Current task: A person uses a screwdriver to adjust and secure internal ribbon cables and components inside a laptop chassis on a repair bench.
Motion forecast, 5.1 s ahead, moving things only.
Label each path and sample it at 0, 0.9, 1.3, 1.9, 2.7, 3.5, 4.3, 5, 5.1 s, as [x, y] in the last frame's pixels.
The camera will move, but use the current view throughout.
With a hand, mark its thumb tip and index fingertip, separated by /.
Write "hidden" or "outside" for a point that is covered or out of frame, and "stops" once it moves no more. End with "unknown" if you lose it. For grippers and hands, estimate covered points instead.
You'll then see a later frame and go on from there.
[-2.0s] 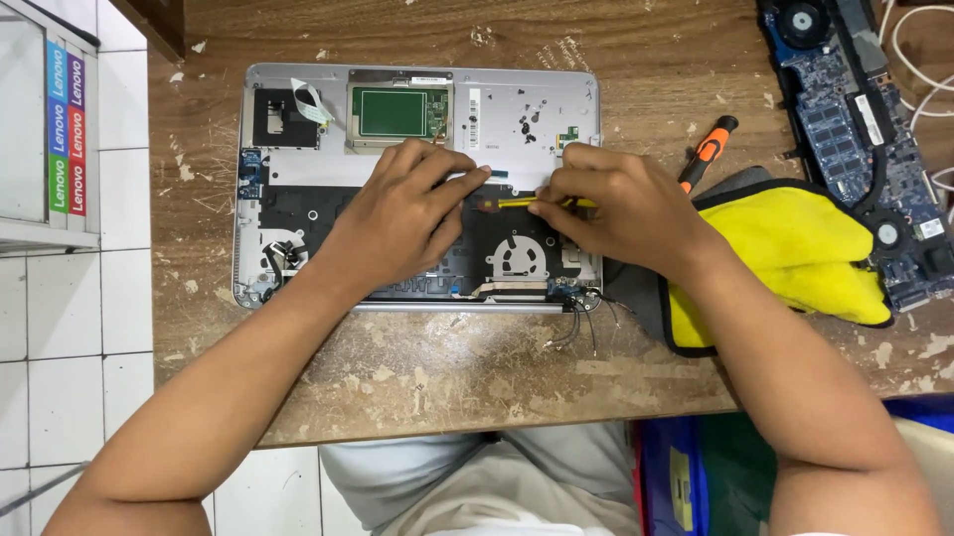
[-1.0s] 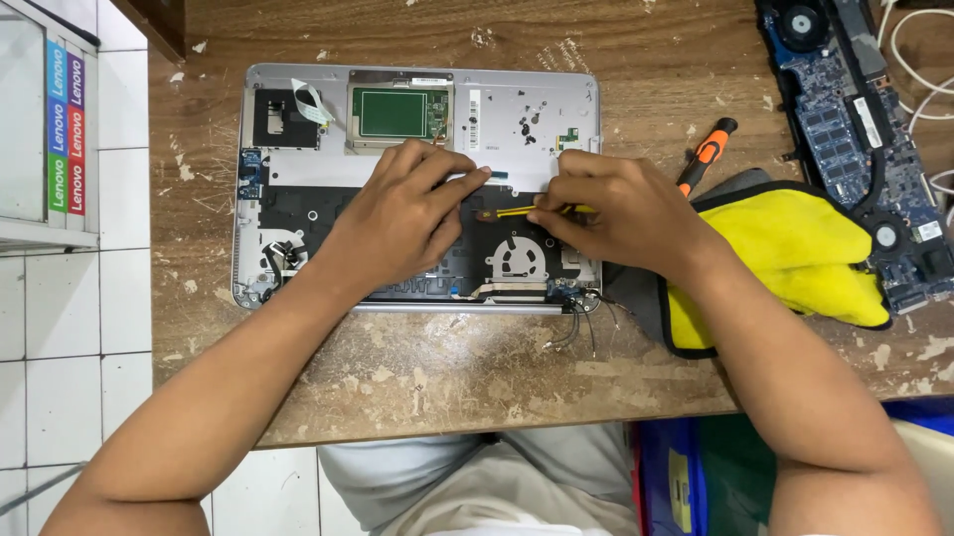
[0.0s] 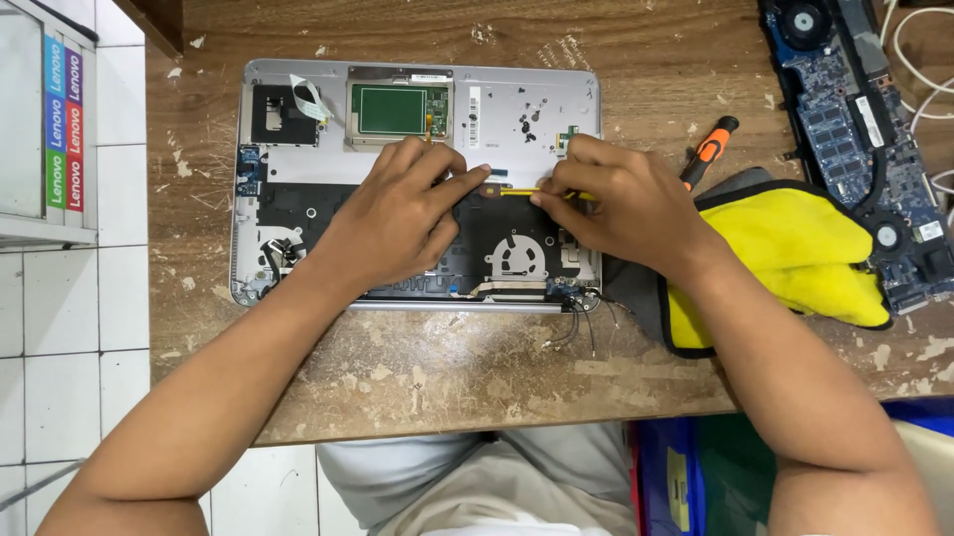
left hand: [442, 210]/[476, 182] [439, 211]/[479, 178] [441, 209]/[463, 197] [440, 207]/[474, 183] [440, 207]/[462, 199] [442, 206]/[465, 193] stops

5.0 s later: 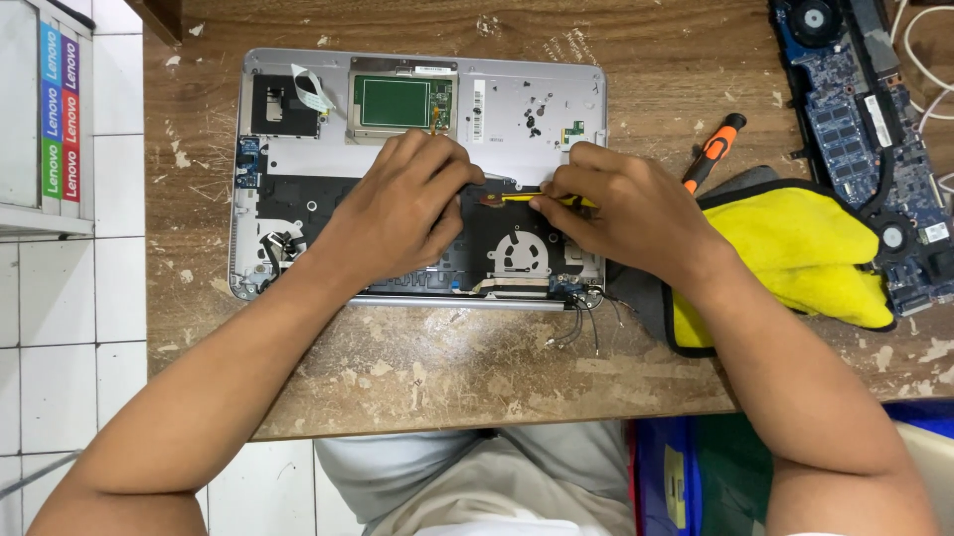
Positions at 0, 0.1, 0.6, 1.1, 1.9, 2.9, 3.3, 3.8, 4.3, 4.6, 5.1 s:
small yellow screwdriver-like tool: [531, 197] [533, 191] [530, 181] [531, 177] [547, 173] [521, 169] [515, 175] [517, 181] [521, 189] [535, 177] [539, 182]
dark ribbon cable with blue tip: [492, 180] [492, 179] [491, 168] [494, 165] [486, 164] [467, 159] [489, 165] [489, 169] [493, 181] [495, 183] [495, 189]
left hand: [453, 197]/[470, 188] [453, 197]/[472, 187] [453, 199]/[477, 176] [453, 199]/[482, 171] [452, 205]/[476, 192] [453, 205]/[484, 187] [453, 201]/[487, 186] [454, 203]/[485, 194] [459, 205]/[484, 207] [460, 200]/[486, 194] [463, 197]/[479, 202]
right hand: [542, 199]/[556, 200] [547, 194]/[558, 196] [541, 184]/[561, 194] [540, 176]/[558, 189] [559, 177]/[577, 182] [528, 166]/[549, 182] [524, 177]/[547, 189] [525, 190]/[542, 196] [527, 189]/[547, 197] [539, 178]/[565, 187] [546, 191]/[570, 190]

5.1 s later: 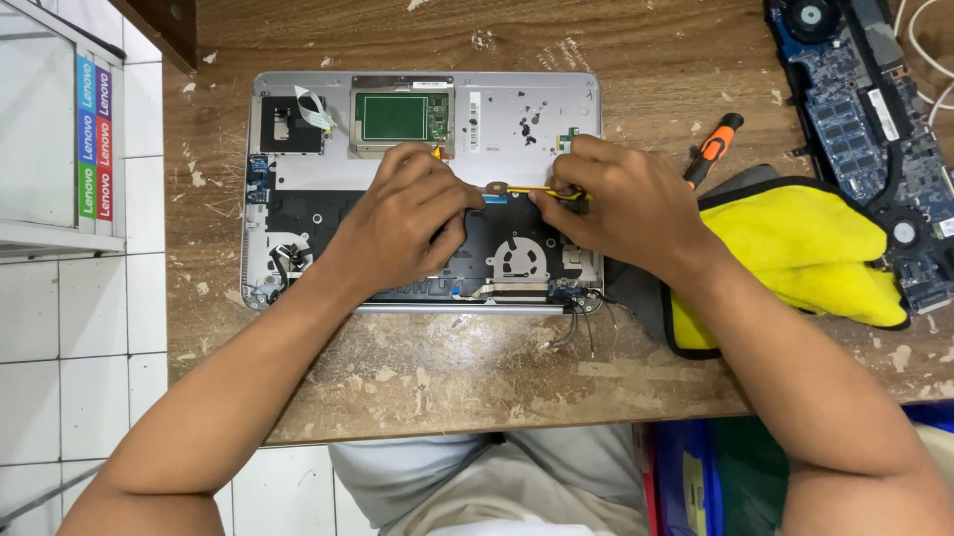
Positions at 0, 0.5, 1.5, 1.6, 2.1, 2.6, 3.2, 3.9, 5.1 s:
left hand: [461, 207]/[477, 211] [461, 205]/[486, 193] [460, 207]/[490, 178] [461, 209]/[492, 178] [465, 219]/[505, 185] [466, 221]/[504, 187] [468, 220]/[502, 201] [468, 215]/[495, 204] [456, 217]/[475, 215]
right hand: [542, 198]/[566, 196] [535, 215]/[559, 211] [531, 197]/[555, 204] [528, 199]/[549, 204] [523, 199]/[543, 203] [524, 201]/[545, 206] [530, 201]/[551, 207] [542, 205]/[565, 205] [561, 207]/[587, 202]

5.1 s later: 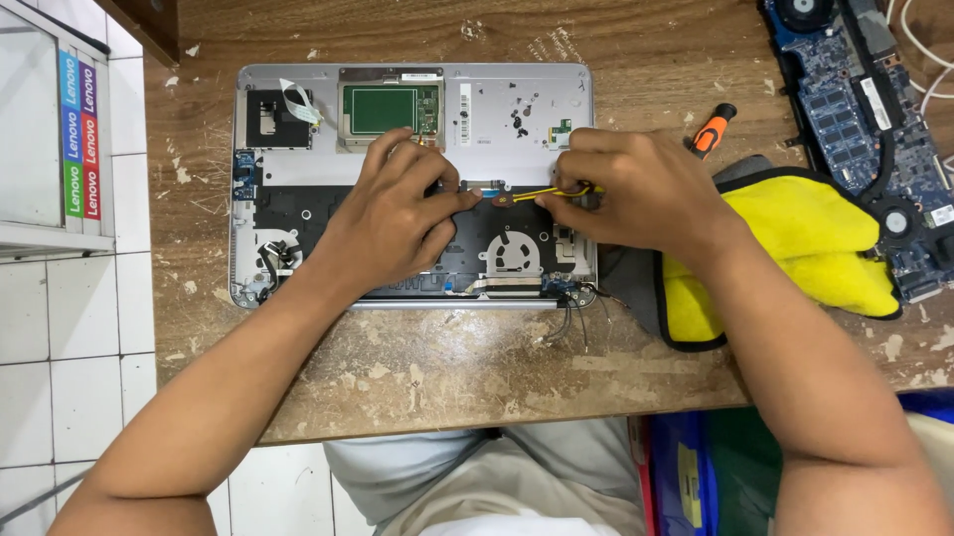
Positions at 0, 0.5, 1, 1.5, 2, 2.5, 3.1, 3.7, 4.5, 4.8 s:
small yellow screwdriver-like tool: [540, 194] [529, 182] [510, 183] [507, 183] [519, 180] [532, 181] [534, 183] [519, 188] stops
left hand: [448, 212]/[467, 209] [447, 208]/[466, 209] [449, 208]/[464, 209] [450, 207]/[461, 212] [448, 206]/[464, 210] [448, 205]/[470, 209] [448, 204]/[470, 208] [447, 207]/[464, 212] [444, 201]/[469, 191] [444, 203]/[473, 184]
right hand: [554, 201]/[580, 195] [538, 184]/[561, 186] [512, 186]/[535, 189] [510, 185]/[533, 191] [525, 185]/[549, 187] [544, 186]/[564, 189] [544, 185]/[567, 188] [525, 192]/[547, 197] [514, 191]/[536, 196] [524, 191]/[548, 194]

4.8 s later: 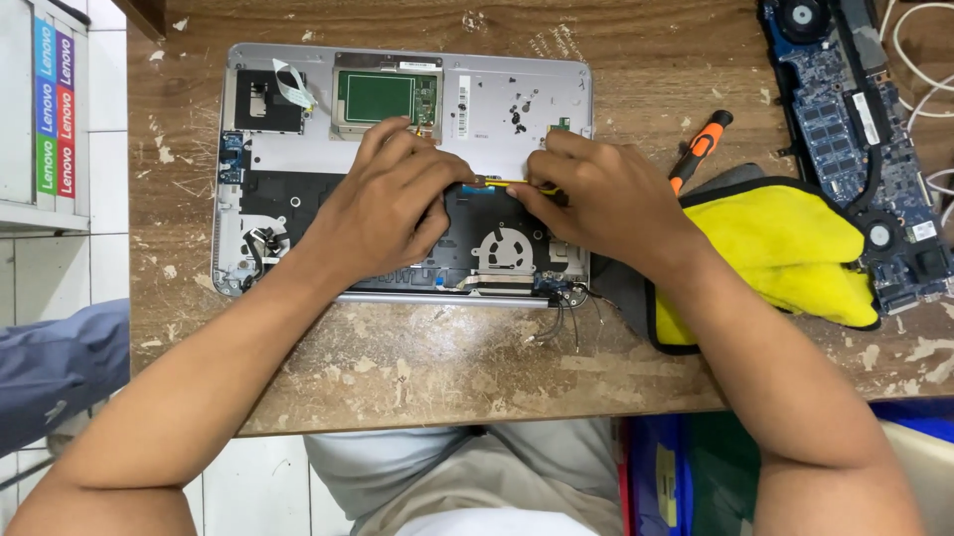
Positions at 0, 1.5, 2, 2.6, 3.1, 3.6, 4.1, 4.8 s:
right hand: [521, 188]/[545, 192] [520, 187]/[542, 196] [515, 193]/[539, 201] [510, 206]/[534, 210] [520, 209]/[549, 207] [534, 195]/[564, 189] [518, 195]/[545, 195] [500, 194]/[529, 199]

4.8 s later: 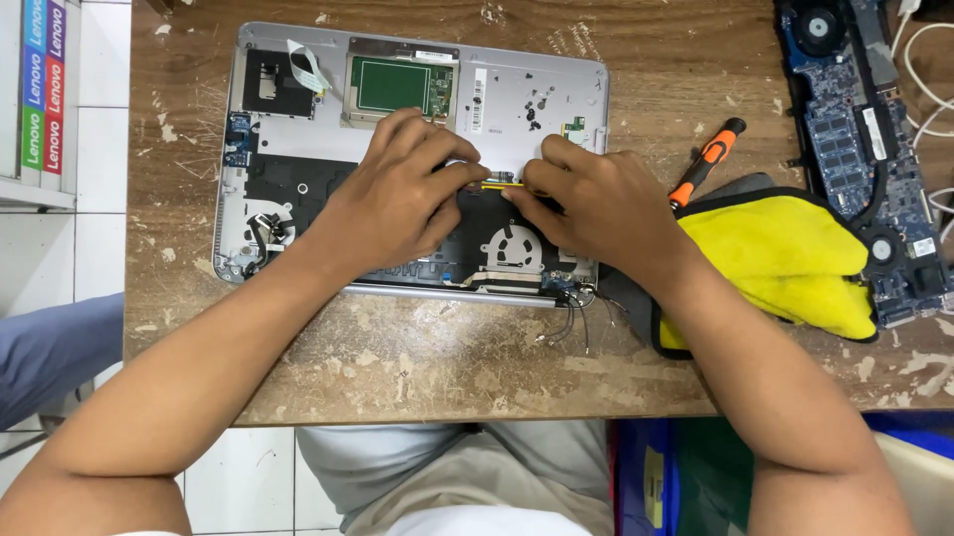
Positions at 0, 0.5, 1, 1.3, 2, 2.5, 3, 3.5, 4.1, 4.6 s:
small yellow screwdriver-like tool: [511, 185] [512, 183] [515, 186] [519, 189] [540, 184] [531, 181] [516, 181] [518, 192] [537, 184] [545, 186]
right hand: [513, 191]/[542, 197] [511, 187]/[539, 195] [517, 191]/[542, 198] [525, 193]/[549, 201] [545, 191]/[573, 188] [538, 186]/[562, 193] [515, 184]/[546, 189] [520, 198]/[550, 201] [542, 190]/[574, 191] [551, 191]/[578, 194]

